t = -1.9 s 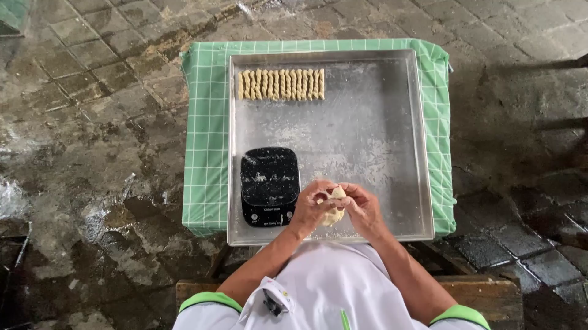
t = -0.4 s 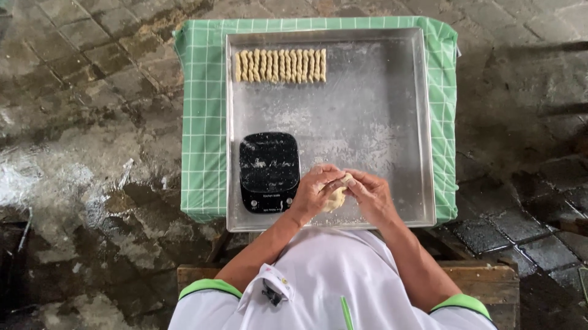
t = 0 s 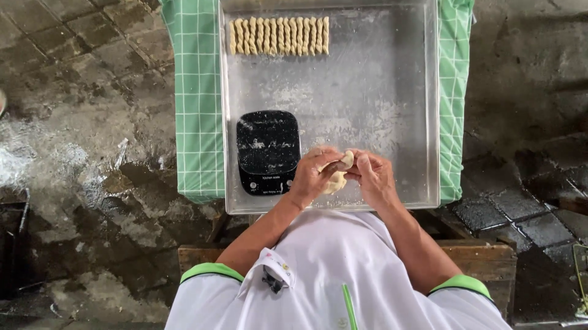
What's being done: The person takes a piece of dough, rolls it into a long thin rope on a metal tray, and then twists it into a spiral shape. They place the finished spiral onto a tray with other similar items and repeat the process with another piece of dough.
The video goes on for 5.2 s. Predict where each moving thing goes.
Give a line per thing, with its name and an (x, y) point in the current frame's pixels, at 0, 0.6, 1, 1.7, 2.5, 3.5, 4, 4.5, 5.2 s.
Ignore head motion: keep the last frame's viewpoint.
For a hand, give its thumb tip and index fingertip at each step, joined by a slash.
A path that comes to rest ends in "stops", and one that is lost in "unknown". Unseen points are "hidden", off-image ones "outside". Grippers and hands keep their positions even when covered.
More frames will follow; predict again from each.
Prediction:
dough piece for a twisted rope: (347, 159) hidden hidden hidden hidden hidden hidden (380, 99) hidden
left hand: (341, 164)/(344, 154) (231, 117)/(224, 107) (241, 114)/(218, 105) stops
right hand: (360, 154)/(347, 155) (372, 168)/(365, 147) (355, 113)/(361, 85) (358, 149)/(365, 124) (359, 161)/(365, 139) (363, 114)/(366, 94) (357, 147)/(369, 122) (365, 56)/(384, 30) (360, 105)/(364, 81)

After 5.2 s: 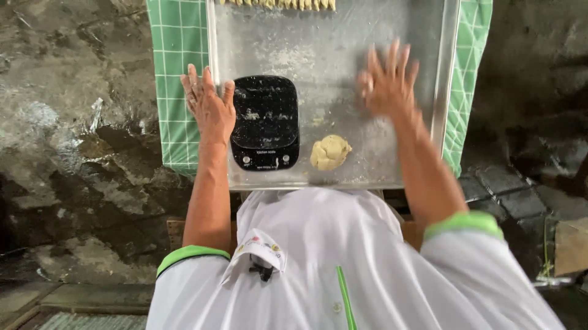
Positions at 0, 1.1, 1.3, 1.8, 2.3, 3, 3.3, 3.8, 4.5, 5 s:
dough piece for a twisted rope: hidden (387, 113) (390, 121) (387, 130) (388, 130) (390, 115) (388, 105) (386, 112) (386, 108) (394, 108)
left hand: (230, 82)/(204, 67) (230, 80)/(204, 69) (232, 81)/(206, 69) (230, 80)/(205, 70) (231, 82)/(206, 71) (336, 140)/(350, 110) (374, 127)/(384, 98) (359, 137)/(369, 106) (357, 127)/(366, 98) (366, 148)/(375, 117)
right hand: (365, 76)/(372, 48) (362, 125)/(386, 93) (353, 139)/(368, 108) (349, 158)/(364, 126) (360, 158)/(381, 127) (378, 146)/(401, 121) (381, 126)/(396, 99) (369, 140)/(385, 113) (361, 130)/(375, 98) (383, 147)/(408, 121)

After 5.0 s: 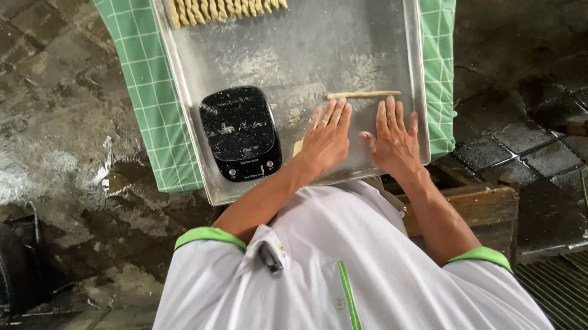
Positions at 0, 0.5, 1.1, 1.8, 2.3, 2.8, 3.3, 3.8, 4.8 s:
dough piece for a twisted rope: (364, 93) (365, 95) (364, 102) (360, 98) (362, 97) (356, 94) (360, 106) (356, 105) (354, 99)
left hand: (344, 139)/(348, 107) (343, 130)/(349, 97) (347, 136)/(356, 106) (339, 120)/(341, 91) (349, 123)/(357, 91) (339, 120)/(346, 89) (305, 119)/(310, 92) (289, 124)/(288, 101) (338, 117)/(340, 90)
right hand: (361, 135)/(382, 104) (362, 134)/(382, 102) (359, 139)/(380, 108) (359, 124)/(383, 91) (355, 122)/(371, 87) (347, 117)/(362, 85) (390, 113)/(389, 98) (394, 122)/(387, 107) (354, 117)/(375, 82)

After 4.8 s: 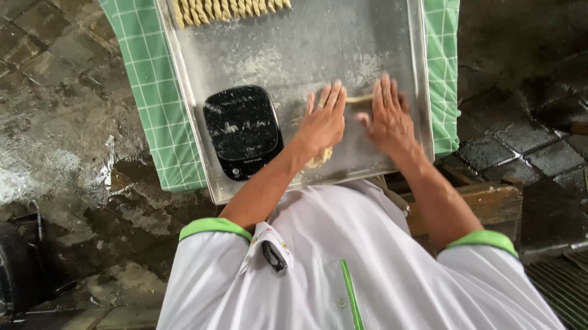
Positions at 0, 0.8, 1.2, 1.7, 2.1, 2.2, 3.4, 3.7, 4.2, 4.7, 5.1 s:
dough piece for a twisted rope: (357, 99) (358, 109) (356, 106) (343, 102) (348, 106) (350, 99) (350, 107) (350, 108) (351, 96) (341, 76) (338, 81)
left hand: (341, 117)/(343, 89) (338, 135)/(341, 107) (338, 130)/(347, 99) (305, 122)/(314, 91) (335, 130)/(340, 100) (335, 120)/(340, 90) (320, 101)/(326, 80) (337, 111)/(342, 103) (359, 104)/(355, 106) (342, 69)/(337, 78) (338, 67)/(341, 76)
right hand: (357, 116)/(378, 82) (352, 144)/(372, 111) (346, 135)/(361, 103) (335, 129)/(347, 95) (345, 131)/(363, 99) (346, 119)/(365, 85) (393, 95)/(391, 84) (362, 114)/(362, 107) (357, 98)/(356, 92) (345, 79)/(347, 75) (324, 90)/(340, 72)

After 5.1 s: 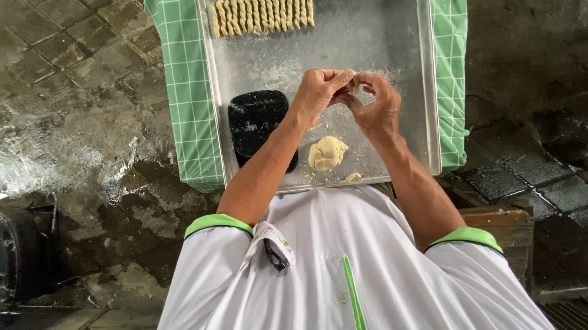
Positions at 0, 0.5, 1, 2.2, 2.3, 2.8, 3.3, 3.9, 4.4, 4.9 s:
dough piece for a twisted rope: (353, 85) (351, 89) (341, 95) (334, 94) (334, 95) (330, 99) (343, 108) (331, 119) (326, 124) (325, 124)
left hand: (354, 71)/(356, 80) (355, 75)/(351, 82) (345, 79)/(343, 86) (331, 87)/(331, 91) (330, 86)/(330, 92) (325, 85)/(326, 92) (329, 95)/(329, 98) (322, 107)/(327, 104) (325, 126)/(320, 107) (326, 129)/(320, 110)
right hand: (340, 94)/(355, 78) (347, 85)/(349, 82) (344, 92)/(344, 88) (333, 108)/(337, 91) (327, 108)/(336, 96) (337, 106)/(336, 98) (335, 109)/(340, 99) (333, 125)/(333, 121) (330, 128)/(330, 124) (332, 135)/(335, 129)

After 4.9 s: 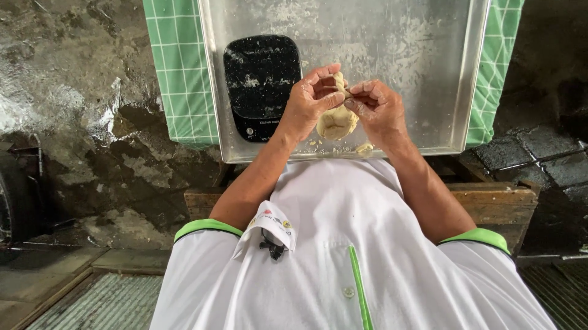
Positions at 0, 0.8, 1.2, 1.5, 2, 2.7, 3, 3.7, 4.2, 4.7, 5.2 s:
left hand: (343, 94)/(338, 68) (336, 85)/(339, 72) (330, 80)/(330, 65) (336, 95)/(328, 68) (335, 94)/(324, 63) (340, 105)/(326, 60) (329, 88)/(324, 62) (325, 83)/(325, 67) (335, 90)/(325, 67) (335, 90)/(326, 68) (338, 93)/(327, 59)
right hand: (348, 101)/(353, 93) (340, 111)/(351, 97) (344, 104)/(345, 96) (344, 102)/(348, 98) (342, 104)/(341, 94) (354, 101)/(353, 97) (342, 113)/(344, 90) (353, 99)/(355, 98) (336, 119)/(347, 95) (355, 97)/(350, 98) (351, 108)/(342, 110)

